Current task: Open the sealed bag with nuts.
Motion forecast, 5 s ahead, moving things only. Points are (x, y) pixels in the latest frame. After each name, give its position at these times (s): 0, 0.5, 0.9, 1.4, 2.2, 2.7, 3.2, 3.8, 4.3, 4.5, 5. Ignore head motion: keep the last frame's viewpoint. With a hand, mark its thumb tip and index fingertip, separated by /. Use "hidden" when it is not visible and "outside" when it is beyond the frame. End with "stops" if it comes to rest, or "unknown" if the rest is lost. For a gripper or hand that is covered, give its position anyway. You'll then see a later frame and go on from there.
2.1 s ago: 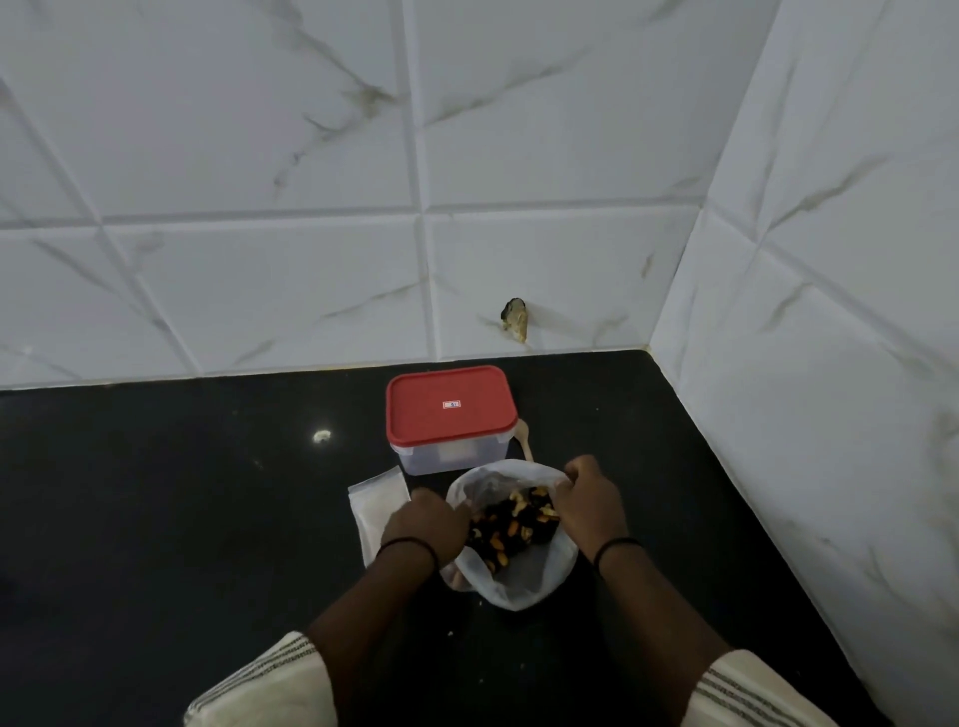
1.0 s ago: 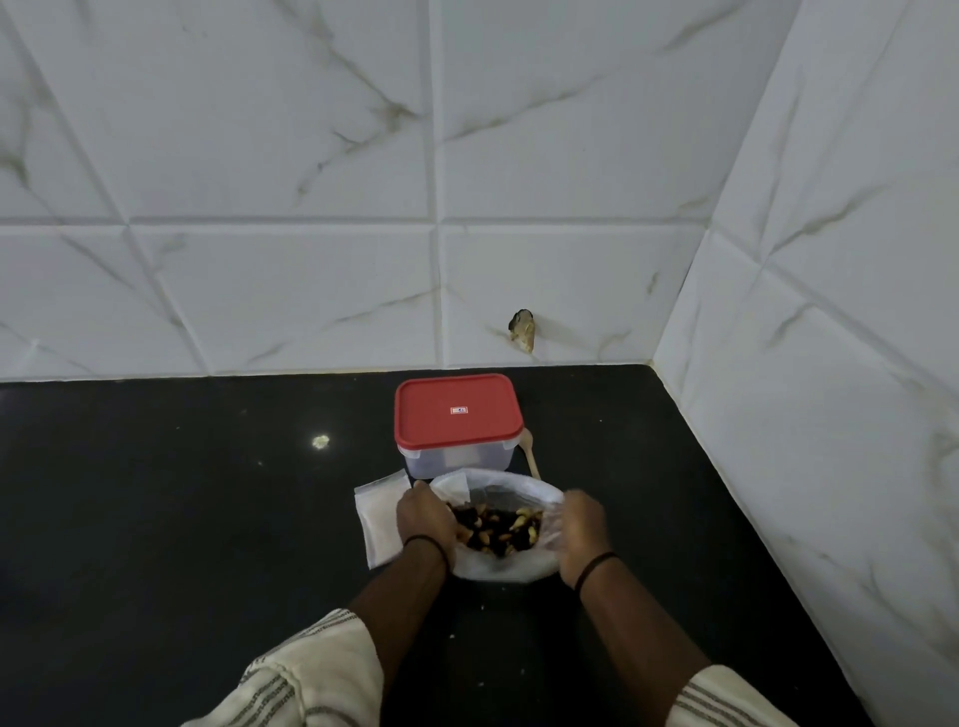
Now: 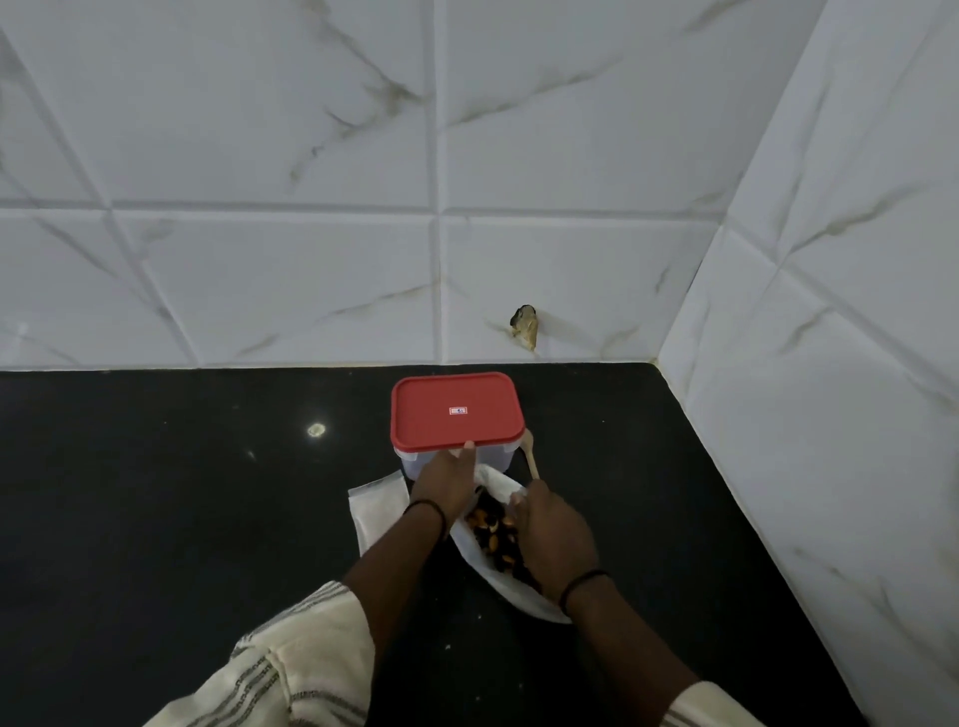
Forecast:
white plastic bag of mixed nuts: (499, 543) (528, 552) (525, 544) (504, 536) (510, 538) (511, 543) (502, 543) (510, 543) (518, 542) (520, 542) (512, 548)
left hand: (467, 441)/(472, 463) (499, 503)/(511, 519) (492, 487)/(517, 498) (489, 459)/(489, 484) (462, 534)/(449, 550) (454, 483)/(433, 503) (449, 476)/(449, 496) (446, 490)/(452, 496) (481, 456)/(478, 478) (484, 456)/(477, 487) (488, 530)/(490, 541)
right hand: (519, 492)/(523, 501) (542, 486)/(528, 517) (574, 514)/(538, 526) (574, 516)/(572, 529) (551, 469)/(554, 478) (544, 505)/(551, 519) (560, 502)/(553, 512) (574, 518)/(556, 534) (596, 548)/(601, 564) (558, 501)/(562, 513) (527, 504)/(533, 528)

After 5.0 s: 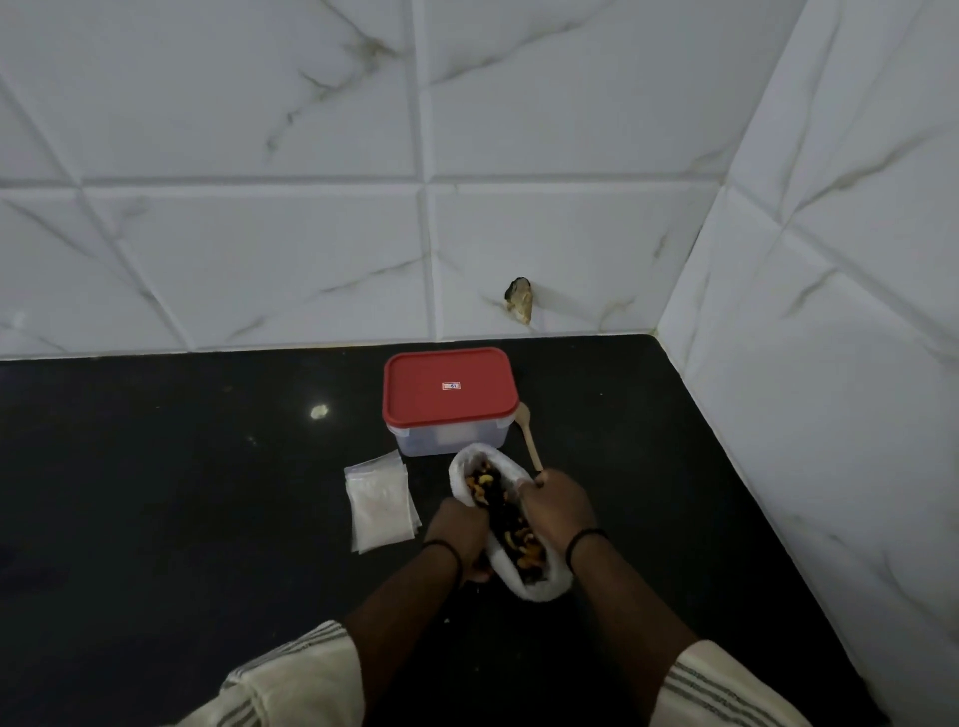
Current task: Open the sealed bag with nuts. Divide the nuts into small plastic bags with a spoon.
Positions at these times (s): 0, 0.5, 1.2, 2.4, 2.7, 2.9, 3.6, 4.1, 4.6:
small wooden spoon: (529, 436) (529, 436) (529, 436) (561, 415) (544, 466) (524, 481) (542, 485) stops
small clear plastic bag: (381, 502) (381, 502) (381, 502) (381, 502) (381, 502) (381, 502) (380, 516) (368, 538) (369, 558)
left hand: (484, 506)/(487, 517) (469, 485)/(460, 489) (472, 468)/(465, 487) (471, 457)/(464, 483) (468, 460)/(462, 483) (466, 464)/(460, 486) (382, 453)/(374, 476) (368, 456)/(368, 460) (369, 478)/(366, 460)
right hand: (523, 480)/(529, 503) (546, 490)/(554, 506) (548, 476)/(553, 493) (580, 435)/(584, 436) (576, 458)/(572, 465) (553, 472)/(561, 483) (430, 479)/(429, 491) (389, 502)/(390, 506) (398, 508)/(397, 500)

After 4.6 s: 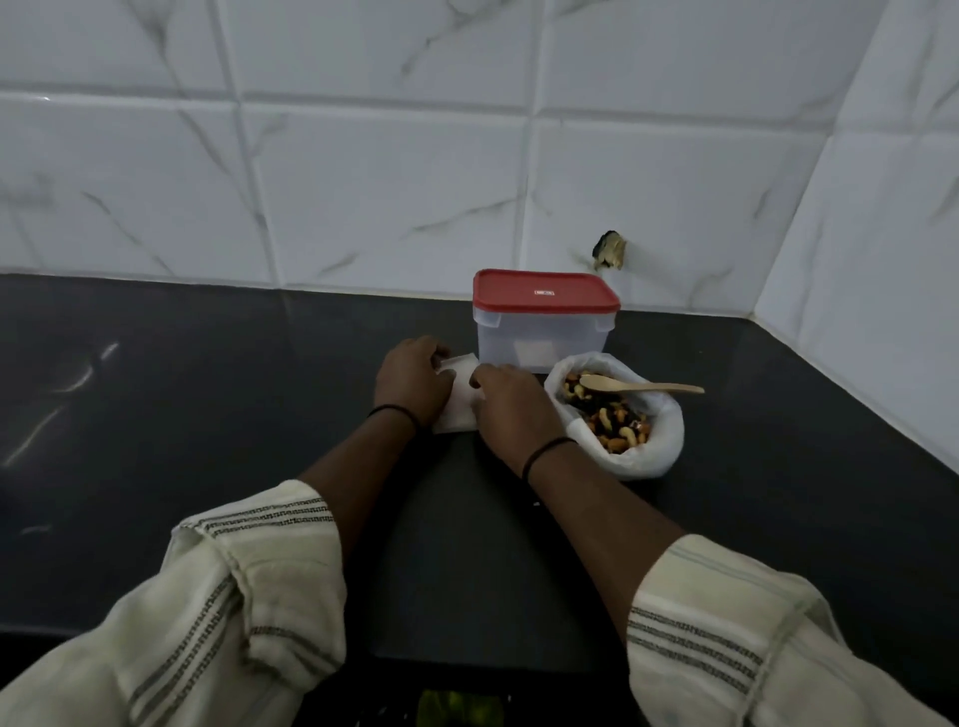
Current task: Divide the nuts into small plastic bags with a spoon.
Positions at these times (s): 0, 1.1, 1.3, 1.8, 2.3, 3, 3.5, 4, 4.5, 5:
small clear plastic bag: (457, 394) (502, 366) (503, 369) (498, 365) (503, 353) (492, 351) (520, 361) (553, 389) (544, 372) (538, 383)
left hand: (447, 371)/(446, 356) (505, 349)/(501, 338) (504, 343)/(506, 338) (488, 340)/(484, 345) (495, 335)/(485, 333) (510, 371)/(497, 324) (551, 386)/(520, 337) (576, 412)/(560, 358) (561, 390)/(544, 341) (564, 400)/(556, 343)
right hand: (480, 396)/(478, 392) (516, 314)/(520, 335) (515, 315)/(515, 336) (501, 329)/(505, 335) (519, 326)/(523, 333) (532, 300)/(524, 331) (568, 342)/(578, 376) (553, 375)/(560, 384) (551, 330)/(562, 353) (537, 350)/(528, 394)

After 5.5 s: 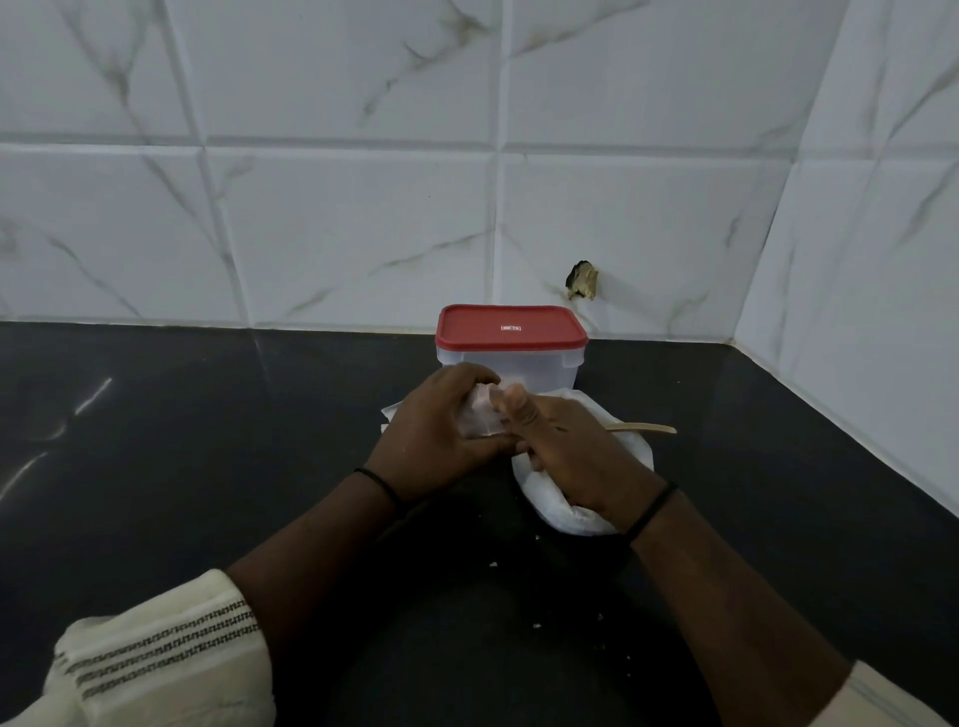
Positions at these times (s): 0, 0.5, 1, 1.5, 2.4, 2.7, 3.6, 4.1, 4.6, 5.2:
small wooden spoon: (629, 426) (629, 426) (629, 426) (629, 426) (629, 426) (629, 426) (629, 426) (595, 425) (600, 398) (625, 400)
small clear plastic bag: (479, 412) (489, 420) (492, 428) (486, 418) (477, 427) (483, 437) (479, 418) (486, 420) (511, 405) (527, 430)
left hand: (526, 438)/(502, 382) (531, 434)/(509, 405) (536, 448)/(520, 418) (521, 451)/(505, 414) (504, 427)/(506, 432) (525, 428)/(524, 434) (524, 447)/(505, 416) (529, 442)/(503, 407) (551, 423)/(524, 395) (563, 449)/(534, 417)
right hand: (508, 387)/(481, 430) (509, 377)/(493, 446) (509, 378)/(484, 452) (544, 366)/(496, 428) (506, 371)/(478, 443) (514, 387)/(501, 429) (535, 359)/(478, 430) (617, 407)/(646, 414) (609, 381)/(612, 384) (638, 361)/(644, 368)

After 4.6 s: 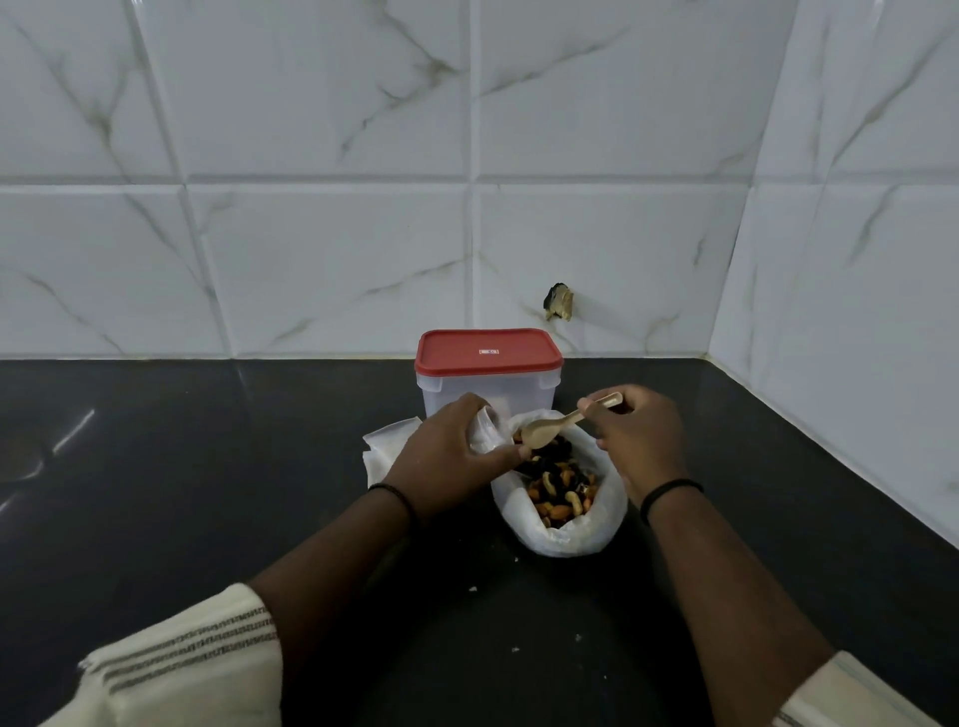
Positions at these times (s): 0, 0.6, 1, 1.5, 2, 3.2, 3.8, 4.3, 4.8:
small wooden spoon: (571, 420) (595, 421) (604, 436) (604, 438) (598, 424) (574, 408) (580, 414) (566, 426) (578, 407)
small clear plastic bag: (487, 429) (505, 452) (504, 454) (504, 452) (501, 445) (491, 439) stops
left hand: (526, 445)/(500, 419) (540, 470)/(512, 439) (540, 471)/(515, 437) (540, 469)/(515, 436) (533, 461)/(511, 429) (525, 450)/(502, 423) stops
right hand: (582, 401)/(586, 404) (609, 381)/(615, 388) (623, 400)/(625, 411) (627, 409)/(622, 427) (635, 399)/(628, 405) (586, 385)/(575, 382) (601, 387)/(594, 388) (590, 404)/(584, 407) (614, 390)/(605, 394)

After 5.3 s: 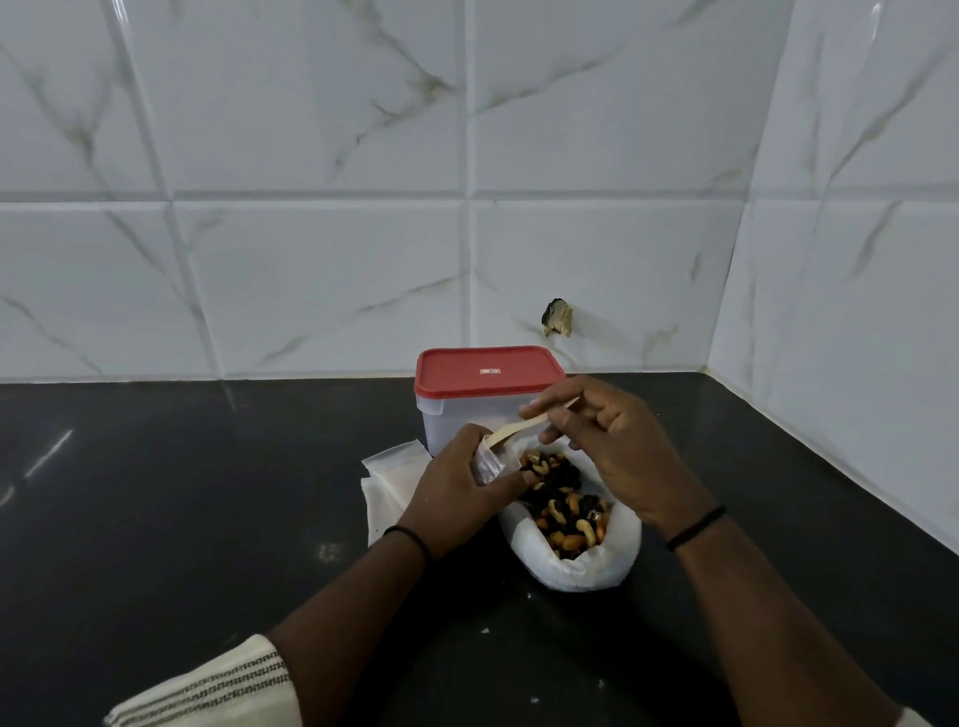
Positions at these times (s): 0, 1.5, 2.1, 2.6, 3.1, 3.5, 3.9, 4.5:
small wooden spoon: (530, 421) (610, 455) (578, 425) (559, 416) (600, 457) (598, 467) (600, 432) (550, 423)
right hand: (553, 410)/(537, 407) (637, 421)/(630, 429) (616, 399)/(602, 404) (597, 391)/(581, 390) (623, 417)/(616, 431) (631, 435)/(622, 444) (641, 409)/(628, 414) (586, 395)/(569, 395)

